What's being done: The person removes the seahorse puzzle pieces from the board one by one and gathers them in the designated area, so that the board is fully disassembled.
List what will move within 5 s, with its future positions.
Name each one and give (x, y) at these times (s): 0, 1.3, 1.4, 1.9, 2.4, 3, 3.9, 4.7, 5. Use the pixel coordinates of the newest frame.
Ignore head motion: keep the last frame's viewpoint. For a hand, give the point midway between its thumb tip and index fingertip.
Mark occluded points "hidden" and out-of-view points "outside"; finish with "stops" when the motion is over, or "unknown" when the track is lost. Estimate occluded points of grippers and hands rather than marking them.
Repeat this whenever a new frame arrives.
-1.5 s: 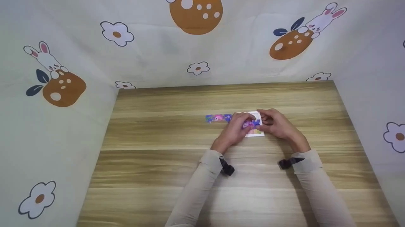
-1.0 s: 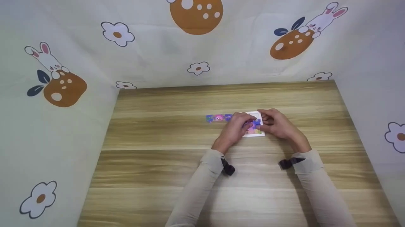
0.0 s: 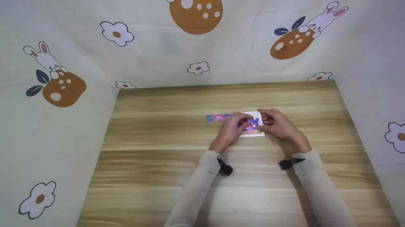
dark blue puzzle piece: (254, 122) (234, 119) (231, 119) (230, 124) (231, 125) (230, 125) hidden hidden hidden
left hand: (249, 122) (228, 120) (226, 120) (224, 125) (225, 128) (224, 127) (231, 126) (245, 126) (245, 127)

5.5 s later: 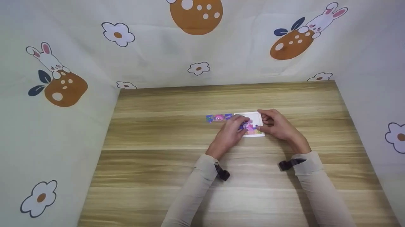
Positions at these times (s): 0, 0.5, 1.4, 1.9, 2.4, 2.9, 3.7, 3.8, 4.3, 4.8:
pink seahorse body puzzle piece: (249, 125) (249, 124) (244, 125) (233, 127) (225, 127) (220, 126) (220, 127) (221, 127) (220, 127) hidden
left hand: (246, 126) (246, 125) (239, 128) (229, 129) (220, 129) (215, 129) (217, 130) (217, 130) (217, 129) (223, 129)

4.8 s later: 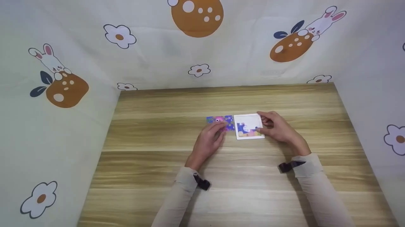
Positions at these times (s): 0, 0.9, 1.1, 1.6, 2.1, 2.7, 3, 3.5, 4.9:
blue and white puzzle piece: (242, 127) (242, 128) (242, 128) (242, 128) (242, 127) (241, 128) (241, 128) (239, 126) (212, 128)
left hand: (223, 130) (240, 130) (240, 130) (241, 129) (241, 130) (242, 130) (241, 130) (238, 129) (209, 130)

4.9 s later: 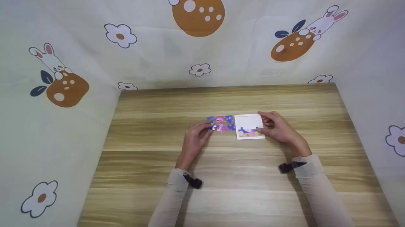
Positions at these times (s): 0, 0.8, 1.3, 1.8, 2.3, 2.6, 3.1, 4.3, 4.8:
left hand: (210, 130) (210, 130) (210, 130) (226, 133) (249, 134) (254, 133) stops

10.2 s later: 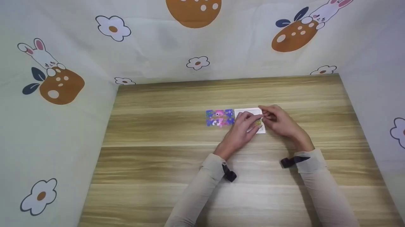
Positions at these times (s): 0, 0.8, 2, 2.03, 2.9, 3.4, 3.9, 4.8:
green and blue corner puzzle piece: (258, 122) (259, 121) (230, 128) (230, 128) (232, 131) (232, 131) (232, 131) hidden
left hand: (259, 122) (259, 122) (228, 129) (228, 129) (228, 136) (229, 134) (231, 135) (247, 128)

